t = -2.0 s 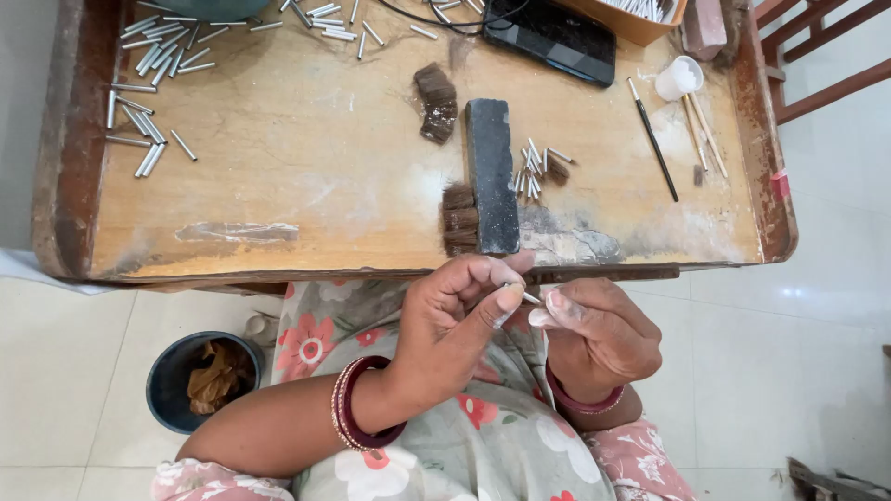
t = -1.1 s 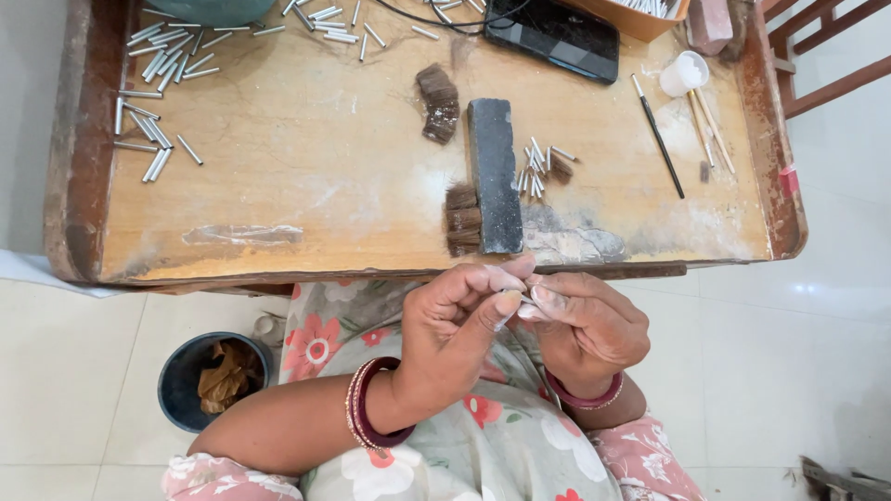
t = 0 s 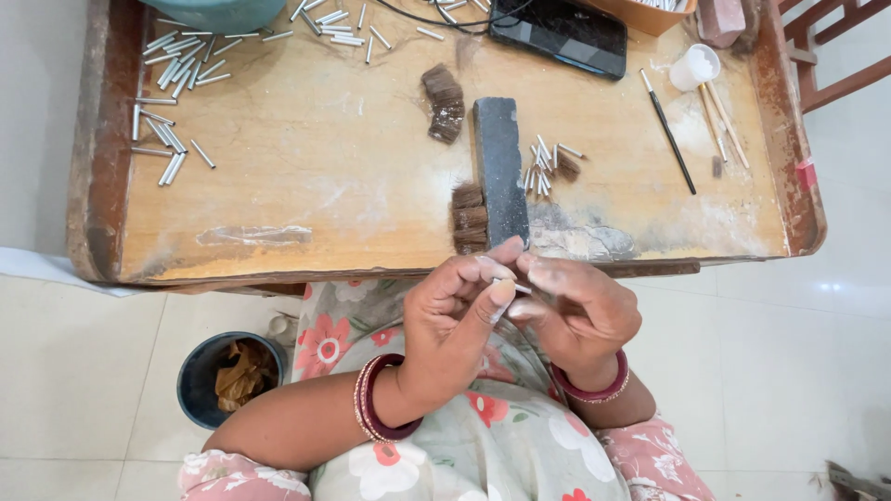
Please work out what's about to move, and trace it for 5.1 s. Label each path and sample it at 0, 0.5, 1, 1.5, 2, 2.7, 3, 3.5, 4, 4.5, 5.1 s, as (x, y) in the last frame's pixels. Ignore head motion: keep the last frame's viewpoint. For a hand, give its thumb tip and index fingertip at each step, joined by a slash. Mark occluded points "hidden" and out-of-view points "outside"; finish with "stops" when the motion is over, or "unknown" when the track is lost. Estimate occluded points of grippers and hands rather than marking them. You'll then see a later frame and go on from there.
small silver metal tube: (517, 287) (498, 271) (513, 283) (570, 193) stops
left hand: (505, 292)/(506, 284) (482, 277)/(481, 263) (493, 287)/(498, 270) (474, 260)/(479, 191) (415, 217)/(371, 156) (468, 252)/(462, 246) (489, 257)/(470, 223) (516, 288)/(505, 289) (512, 293)/(510, 294) (321, 82)/(319, 68) (300, 57)/(301, 50)
right hand: (514, 303)/(542, 270) (541, 295)/(579, 268) (523, 291)/(528, 277) (520, 252)/(531, 227) (479, 262)/(484, 253) (493, 235)/(500, 234) (533, 270)/(551, 260) (539, 282)/(542, 283) (513, 302)/(524, 275) (634, 245)/(632, 234) (605, 264)/(602, 257)

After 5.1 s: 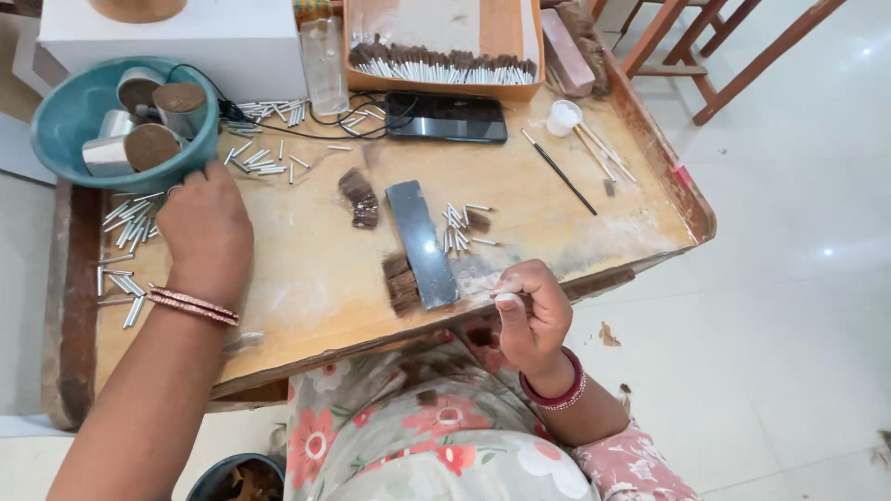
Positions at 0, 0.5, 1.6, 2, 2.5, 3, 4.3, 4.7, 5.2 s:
small silver metal tube: hidden hidden (471, 305) (474, 310) (475, 317) (462, 318) (468, 332) (462, 329) (457, 328)
left hand: (221, 191)/(221, 185) (238, 190)/(243, 188) (439, 310)/(447, 304) (439, 312)/(450, 308) (440, 316)/(450, 310) (433, 318)/(441, 313) (437, 338)/(441, 330) (434, 334)/(442, 326) (432, 334)/(432, 328)
right hand: (503, 294)/(505, 288) (496, 304)/(501, 296) (482, 317)/(484, 307) (487, 318)/(487, 307) (472, 321)/(483, 310) (445, 335)/(465, 311) (460, 327)/(468, 322) (458, 326)/(466, 327) (445, 342)/(456, 308)

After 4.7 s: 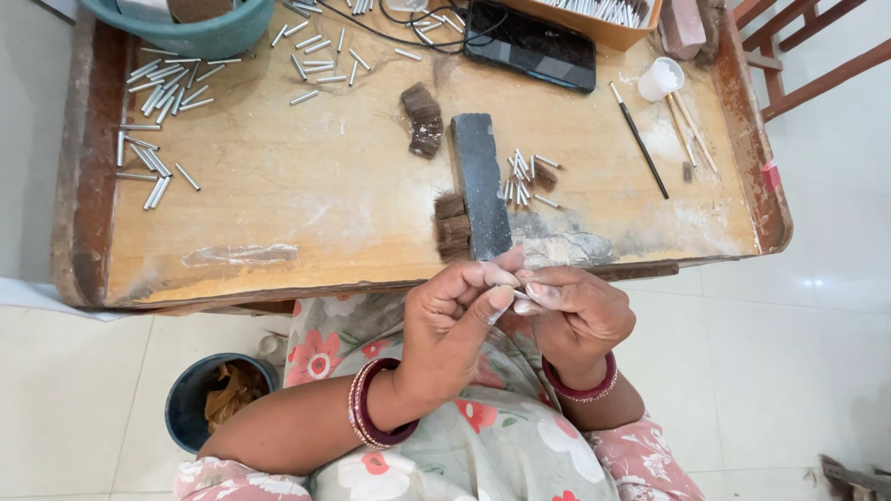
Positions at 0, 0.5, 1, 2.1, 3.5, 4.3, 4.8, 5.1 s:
small silver metal tube: (518, 294) (513, 291) (493, 282) (269, 133) stops
left hand: (504, 293)/(513, 287) (501, 292)/(500, 286) (484, 286)/(480, 275) (500, 262)/(455, 174) (452, 250)/(444, 239) (497, 282)/(483, 283) (483, 283)/(480, 289) (484, 272)/(476, 273)
right hand: (527, 291)/(537, 294) (517, 305)/(534, 271) (537, 326)/(548, 319) (497, 254)/(502, 230) (470, 232)/(478, 230) (513, 275)/(514, 280) (486, 304)/(497, 271) (504, 269)/(515, 270)

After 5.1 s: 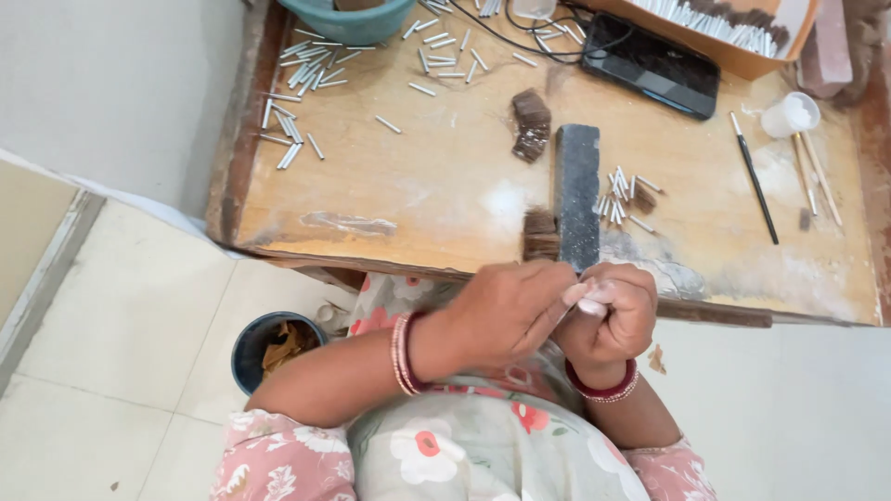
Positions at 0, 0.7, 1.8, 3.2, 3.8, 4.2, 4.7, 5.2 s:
small silver metal tube: (388, 124) hidden (607, 293) (638, 206) stops
left hand: (565, 285)/(556, 284) (436, 150)/(436, 136) (589, 288)/(597, 282) (536, 262)/(542, 173) (505, 236)/(490, 181) (524, 264)/(517, 253) (571, 283)/(560, 283) (525, 253)/(525, 255)
right hand: (585, 286)/(594, 288) (640, 284)/(642, 275) (588, 314)/(641, 286) (577, 273)/(602, 241) (541, 258)/(544, 253) (542, 254)/(549, 251) (588, 291)/(603, 286) (626, 287)/(618, 286)

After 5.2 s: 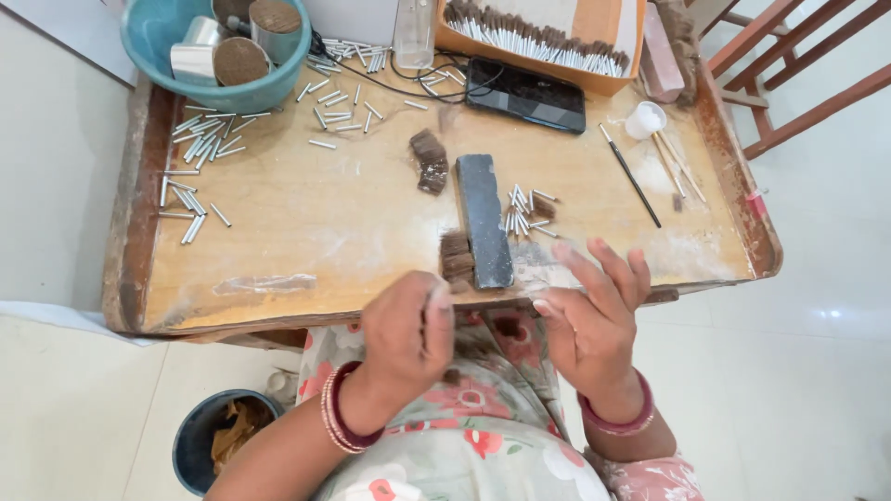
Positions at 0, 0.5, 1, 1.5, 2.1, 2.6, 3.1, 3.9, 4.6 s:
small silver metal tube: (322, 143) (322, 143) (414, 212) (516, 288) (527, 303) (524, 314) (526, 323) (512, 327) (505, 310)
left hand: (442, 291)/(443, 292) (480, 312)/(480, 323) (325, 137)/(331, 134) (515, 288)/(512, 279) (508, 298)/(512, 299) (509, 313)/(516, 306) (506, 320)/(510, 312) (505, 326)/(505, 326) (492, 309)/(493, 302)
right hand: (541, 303)/(534, 303) (487, 314)/(495, 312) (561, 296)/(562, 289) (545, 303)/(541, 295) (549, 318)/(552, 303) (527, 329)/(547, 313) (528, 330)/(550, 316) (519, 324)/(527, 321) (516, 307)/(524, 311)

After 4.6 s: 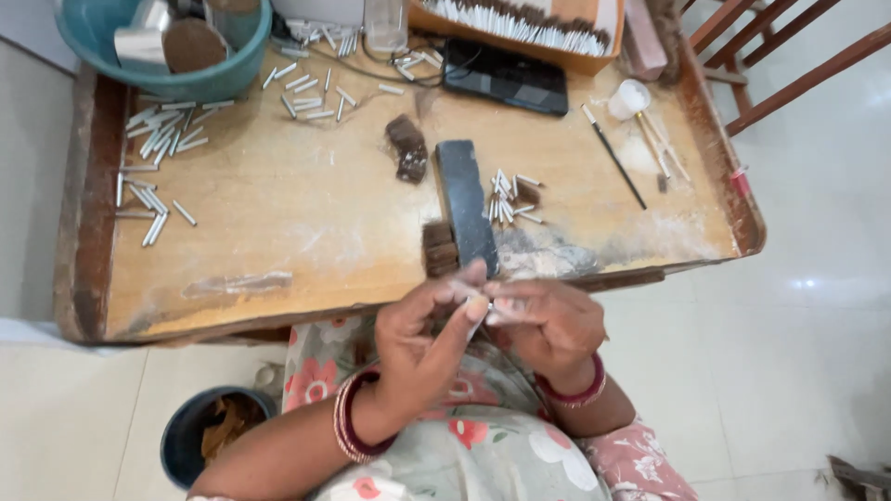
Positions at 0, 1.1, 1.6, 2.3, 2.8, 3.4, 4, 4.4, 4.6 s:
small silver metal tube: (486, 302) (496, 169) stops
left hand: (471, 303)/(471, 295) (388, 278)/(367, 238) (434, 284)/(424, 275) (469, 292)/(466, 297) (435, 291)/(433, 301) (478, 308)/(469, 318) (308, 126)/(312, 131) (304, 121)/(309, 127) (304, 135)/(304, 130)
right hand: (497, 299)/(505, 304) (445, 287)/(446, 278) (449, 269)/(454, 266) (485, 291)/(487, 284) (518, 299)/(516, 283) (482, 296)/(489, 300) (524, 284)/(528, 278) stops

